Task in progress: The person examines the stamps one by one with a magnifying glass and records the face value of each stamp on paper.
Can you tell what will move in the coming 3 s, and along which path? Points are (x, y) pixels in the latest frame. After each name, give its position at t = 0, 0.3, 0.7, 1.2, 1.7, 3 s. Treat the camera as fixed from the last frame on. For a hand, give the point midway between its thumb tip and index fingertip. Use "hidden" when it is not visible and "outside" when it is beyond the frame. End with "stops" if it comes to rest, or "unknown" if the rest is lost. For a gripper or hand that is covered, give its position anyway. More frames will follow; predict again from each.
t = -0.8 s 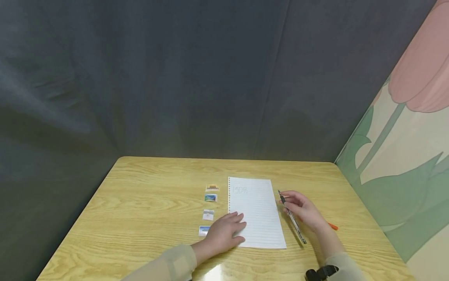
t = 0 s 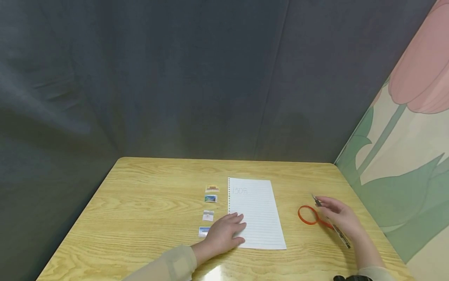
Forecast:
clear pen with black grip: (333, 224) (341, 226) (343, 222) (348, 225) stops
right hand: (323, 203) (331, 205) (337, 209) (339, 212) (338, 212) (324, 220)

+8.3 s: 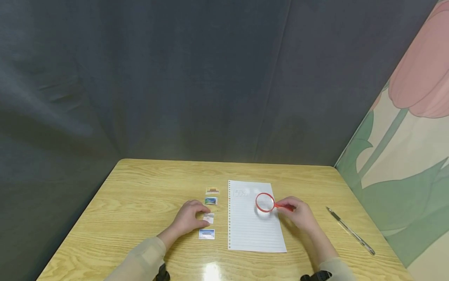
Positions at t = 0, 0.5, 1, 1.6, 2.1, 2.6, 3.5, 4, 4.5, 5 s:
clear pen with black grip: (351, 231) (351, 231) (351, 231) (351, 231) (351, 231) (351, 231) (350, 230) (349, 229) (343, 220) (322, 215)
orange magnifying glass: (274, 205) (301, 208) (315, 214) (316, 219) stops
left hand: (215, 218) (215, 218) (215, 218) (215, 219) (215, 218) (215, 218) (215, 218) (215, 218) (216, 216) (238, 221)
right hand: (282, 208) (309, 211) (322, 217) (324, 221) (326, 219) (339, 210) (340, 215) (340, 214) (336, 206) (316, 198)

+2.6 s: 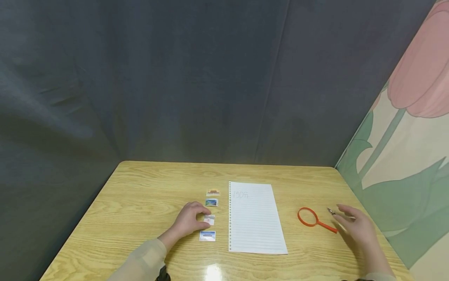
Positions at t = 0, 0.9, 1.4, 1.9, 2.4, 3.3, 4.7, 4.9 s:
clear pen with black grip: (351, 232) (351, 231) (350, 230) (344, 221) (323, 216) (294, 208) (278, 192) (277, 192)
left hand: (215, 220) (215, 220) (215, 220) (217, 218) (239, 222) (255, 236) unknown
right hand: (340, 211) (341, 216) (341, 215) (337, 207) (317, 199) (286, 196) (270, 193) (270, 193)

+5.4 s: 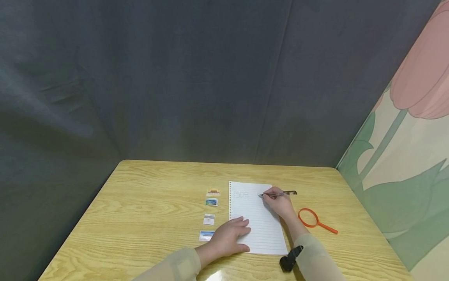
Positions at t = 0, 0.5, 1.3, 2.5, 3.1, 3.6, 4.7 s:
clear pen with black grip: (278, 194) (280, 196) (279, 193) (285, 194) (283, 192) (287, 193) (289, 194)
right hand: (269, 196) (271, 200) (271, 193) (276, 196) (274, 193) (278, 193) (281, 195)

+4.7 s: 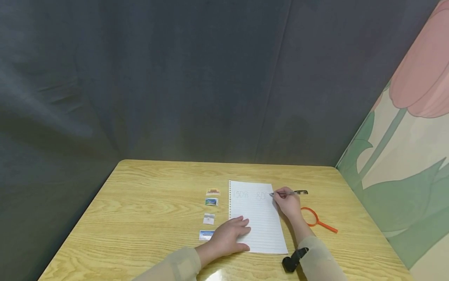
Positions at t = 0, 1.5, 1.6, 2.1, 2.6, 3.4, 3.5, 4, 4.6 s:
clear pen with black grip: (289, 193) (288, 195) (289, 195) (289, 196) (284, 205) (281, 212) (283, 213) (313, 215) (345, 224)
right hand: (280, 194) (279, 196) (279, 196) (278, 197) (274, 196) (280, 196) (282, 196) (311, 196) (339, 207)

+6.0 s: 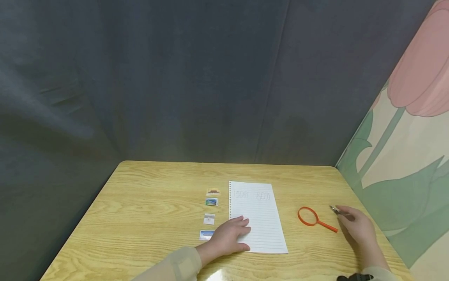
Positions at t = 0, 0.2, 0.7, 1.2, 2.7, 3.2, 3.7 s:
orange magnifying glass: (317, 221) (317, 221) (317, 221) (318, 221) (282, 203) (256, 200) (239, 202)
right hand: (343, 211) (336, 211) (326, 216) (325, 221) (290, 205) (264, 202) (247, 203)

